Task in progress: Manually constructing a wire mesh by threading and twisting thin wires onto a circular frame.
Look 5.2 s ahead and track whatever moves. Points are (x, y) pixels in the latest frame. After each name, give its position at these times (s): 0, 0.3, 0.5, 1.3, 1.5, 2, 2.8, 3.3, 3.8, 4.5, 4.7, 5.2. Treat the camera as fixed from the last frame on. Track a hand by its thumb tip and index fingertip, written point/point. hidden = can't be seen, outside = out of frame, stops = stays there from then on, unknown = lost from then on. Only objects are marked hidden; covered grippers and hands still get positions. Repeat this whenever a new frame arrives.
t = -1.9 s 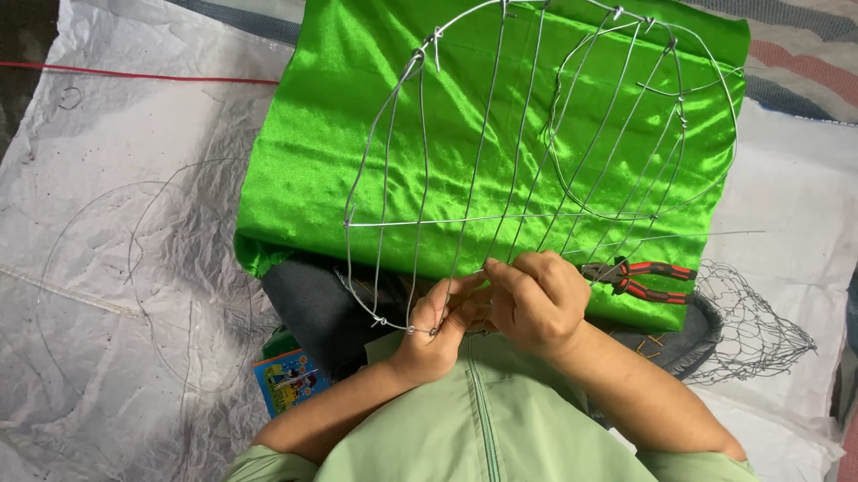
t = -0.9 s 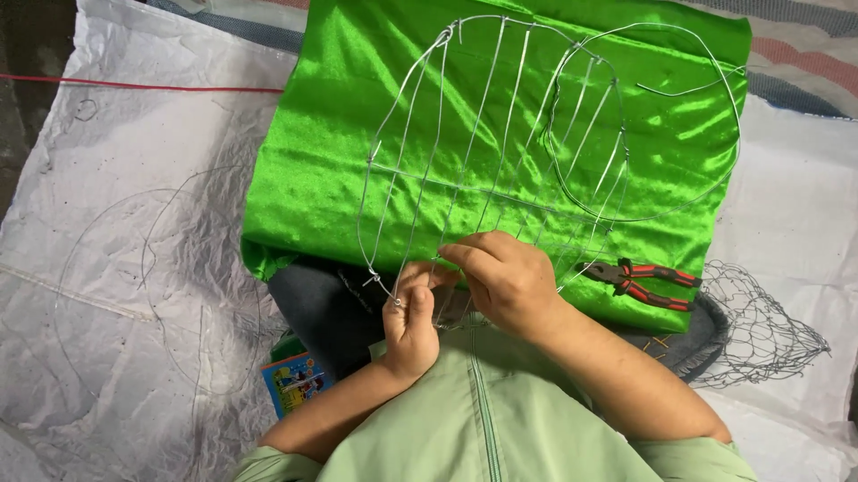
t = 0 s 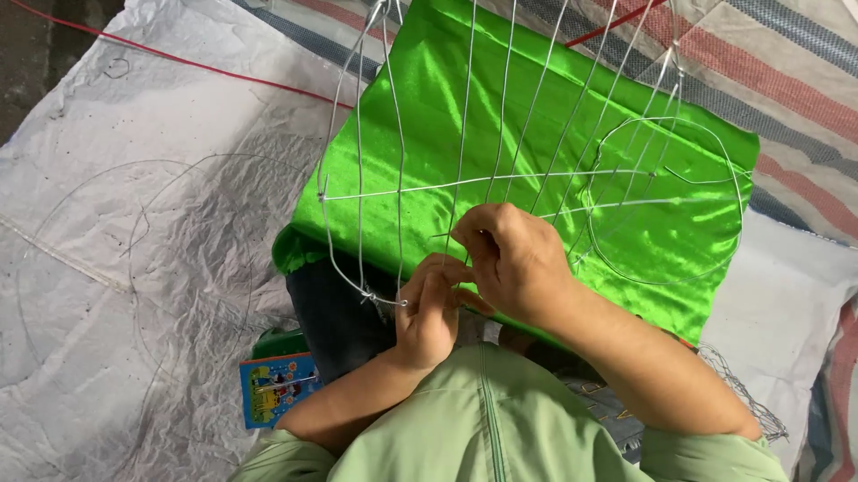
round wire grid frame: (493, 154) (518, 149) (521, 157) (533, 168) (527, 181) (517, 190) (576, 220) (562, 228) (544, 220) (533, 215) (533, 215) (530, 207)
straight wire strand: (576, 210) (539, 189) (584, 226) (574, 257) (561, 259) (518, 264) (583, 287) (557, 304) (540, 293) (528, 284) (529, 284) (535, 287)
left hand: (428, 278)/(467, 274) (443, 267)/(435, 245) (449, 258)/(457, 246) (431, 284)/(425, 254) (435, 280)/(436, 252) (432, 277)/(434, 252) (487, 294)/(493, 285) (458, 272)/(470, 273) (432, 254)/(448, 237) (428, 239)/(444, 225) (428, 234)/(443, 222) (418, 236)/(435, 229)
right hand: (462, 229)/(455, 224) (458, 230)/(445, 227) (460, 226)/(448, 229) (721, 278)/(724, 276) (690, 292)/(693, 288) (651, 297)/(648, 285) (537, 294)/(534, 280) (494, 261)/(492, 264) (484, 243)/(478, 242) (472, 232)/(464, 230) (470, 232)/(463, 231) (462, 231)/(458, 231)

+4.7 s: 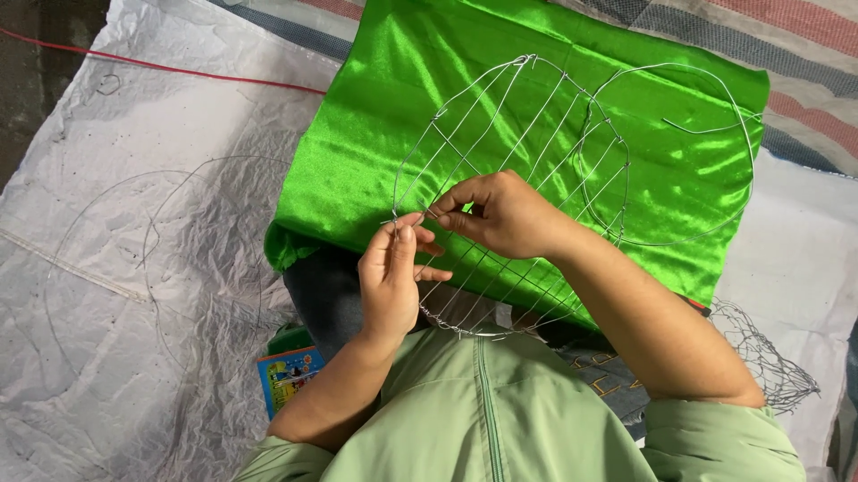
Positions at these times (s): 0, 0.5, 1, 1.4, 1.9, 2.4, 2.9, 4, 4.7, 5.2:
round wire grid frame: (509, 197) (506, 189) (497, 182) (496, 185) (488, 204) (495, 175) (510, 178) (519, 167) (513, 159) (516, 160)
straight wire strand: (509, 269) (516, 271) (515, 257) (512, 256) (503, 259) (518, 238) (521, 248) (518, 241) (512, 231) (493, 221)
left hand: (402, 228)/(419, 214) (393, 231)/(412, 221) (387, 232)/(404, 218) (388, 228)/(406, 214) (405, 224)/(394, 195) (382, 216)/(384, 194) (397, 229)/(399, 209) (368, 215)/(384, 207) (357, 209)/(370, 199) (372, 214)/(384, 197)
right hand: (445, 221)/(438, 222) (437, 221)/(431, 222) (437, 217)/(434, 220) (432, 220)/(430, 220) (428, 215)/(425, 216) (427, 197)/(432, 188) (418, 194)/(439, 195) (437, 215)/(441, 229) (430, 208)/(429, 219) (441, 210)/(430, 212)

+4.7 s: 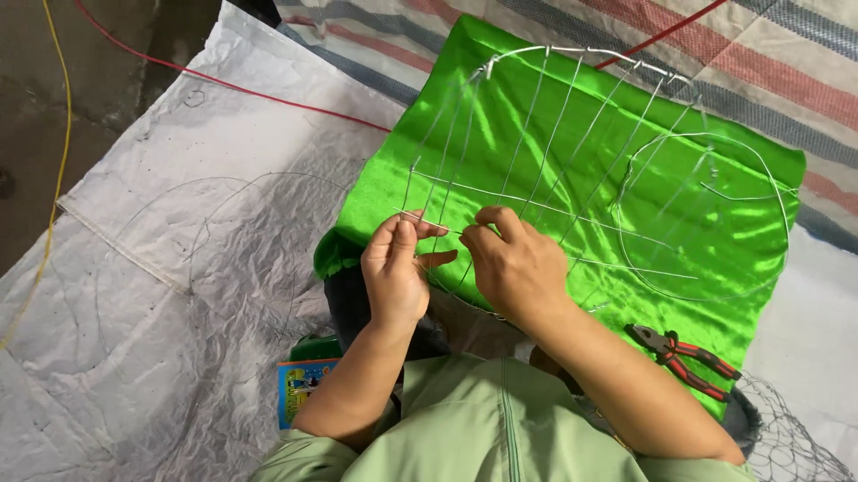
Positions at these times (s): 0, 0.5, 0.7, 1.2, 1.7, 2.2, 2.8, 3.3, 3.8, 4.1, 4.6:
round wire grid frame: (552, 194) (555, 195) (576, 192) (551, 190) (584, 206) (562, 228) (550, 244) (562, 255) (569, 247) (579, 262) (565, 267)
straight wire strand: (547, 256) (530, 246) (551, 249) (545, 242) (567, 265) (548, 260) (558, 270) (562, 281) (559, 281) (548, 297) (542, 305)
left hand: (405, 221)/(418, 215) (419, 228)/(430, 214) (409, 230)/(421, 213) (409, 234)/(421, 219) (423, 239)/(434, 223) (438, 245)/(447, 229) (445, 256)/(451, 241) (451, 264)/(457, 261) (452, 275)/(457, 273) (452, 283)/(457, 281) (447, 284)/(454, 282)
right hand: (474, 227)/(472, 237) (483, 230)/(474, 231) (511, 238)/(509, 228) (534, 236)/(520, 245) (590, 265)/(583, 266) (575, 258)/(573, 259) (527, 255)/(531, 260) (483, 267)/(493, 274) (513, 229)/(513, 225) (518, 166)/(516, 163) (542, 176)/(524, 176)

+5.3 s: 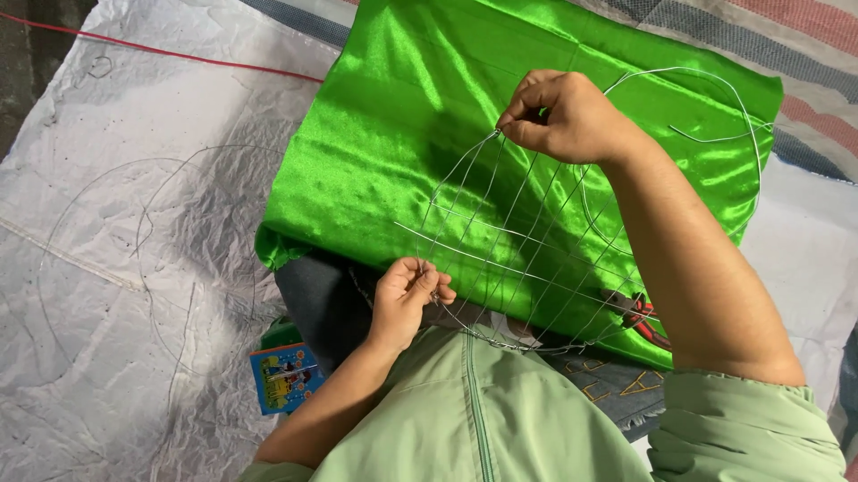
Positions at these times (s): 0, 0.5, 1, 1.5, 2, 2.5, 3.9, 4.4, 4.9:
round wire grid frame: (536, 233) (542, 238) (547, 252) (545, 248) (547, 247) (554, 252) (544, 245) (532, 264) (536, 258)
straight wire strand: (523, 273) (526, 279) (536, 280) (536, 274) (533, 275) (546, 285) (527, 281) (504, 299) (511, 292)
left hand: (434, 277)/(433, 272) (437, 283)/(436, 283) (450, 287)/(443, 270) (452, 295)/(442, 274) (452, 298)/(444, 283) (449, 278)/(451, 310) (465, 328)/(469, 270) (456, 368)/(492, 301) (468, 349)/(483, 304)
right hand: (510, 134)/(506, 129) (514, 144)/(504, 128) (509, 273)/(505, 268) (506, 267)/(509, 268) (507, 268)/(505, 264) (461, 260)/(465, 264) (549, 277)/(539, 278) (546, 293)/(532, 298) (551, 288)/(536, 295)

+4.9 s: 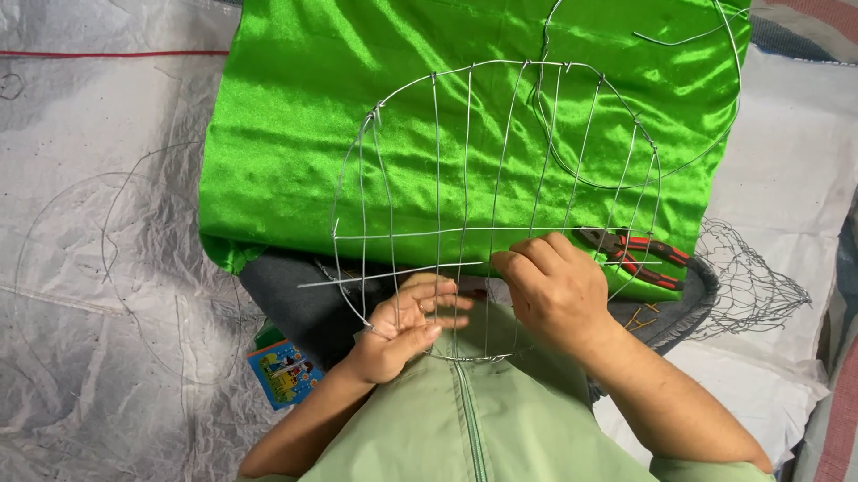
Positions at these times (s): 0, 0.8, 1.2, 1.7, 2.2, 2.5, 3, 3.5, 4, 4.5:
round wire grid frame: (496, 218) (483, 252) (464, 265) (456, 267) (479, 243) (480, 244) (482, 245) (482, 235) (488, 236) (490, 238)
straight wire strand: (469, 264) (462, 282) (446, 297) (439, 303) (460, 280) (462, 280) (461, 282) (463, 276) (466, 271) (470, 270)
left hand: (438, 328)/(448, 276) (304, 268)/(330, 198) (372, 185)/(353, 221) (357, 197)/(345, 231) (338, 299)/(343, 283) (350, 274)/(351, 261) (348, 260)/(348, 254) (345, 257)/(353, 251) (354, 258)/(355, 238) (360, 252)/(370, 241)
right hand: (511, 253)/(497, 262) (426, 119)/(421, 125) (407, 154)/(415, 166) (406, 160)/(414, 174) (434, 123)/(428, 125) (434, 129)/(426, 130) (432, 133)/(427, 129) (405, 263)/(413, 262) (410, 252)/(414, 259) (420, 253)/(425, 259)

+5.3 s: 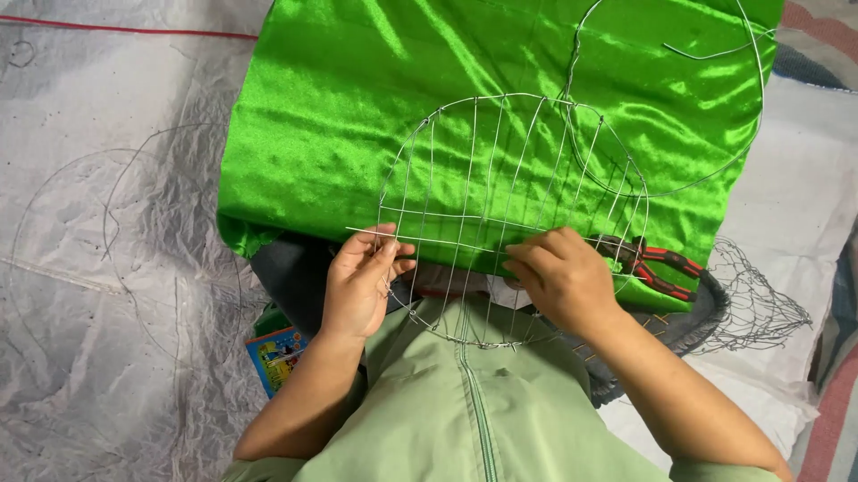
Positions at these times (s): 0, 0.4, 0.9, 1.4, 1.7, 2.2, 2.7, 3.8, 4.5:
round wire grid frame: (512, 221) (523, 228) (516, 243) (508, 246) (507, 246) (497, 258) (491, 258) (443, 140) (431, 175)
straight wire strand: (491, 250) (498, 261) (492, 274) (486, 278) (488, 279) (479, 288) (473, 290) (475, 152) (468, 172)
left hand: (393, 244)/(392, 225) (417, 272)/(401, 234) (408, 279)/(413, 267) (389, 268)/(406, 269) (389, 271)/(402, 255) (430, 187)/(417, 207) (417, 189)/(406, 209) (361, 251)/(373, 250) (340, 287)/(360, 296)
right hand: (513, 253)/(512, 248) (501, 241)/(495, 239) (440, 152)/(443, 139) (464, 164)/(459, 151) (469, 168)/(460, 148) (458, 167)/(454, 159) (453, 163)/(450, 156) (532, 250)/(519, 256) (522, 287)/(523, 296)

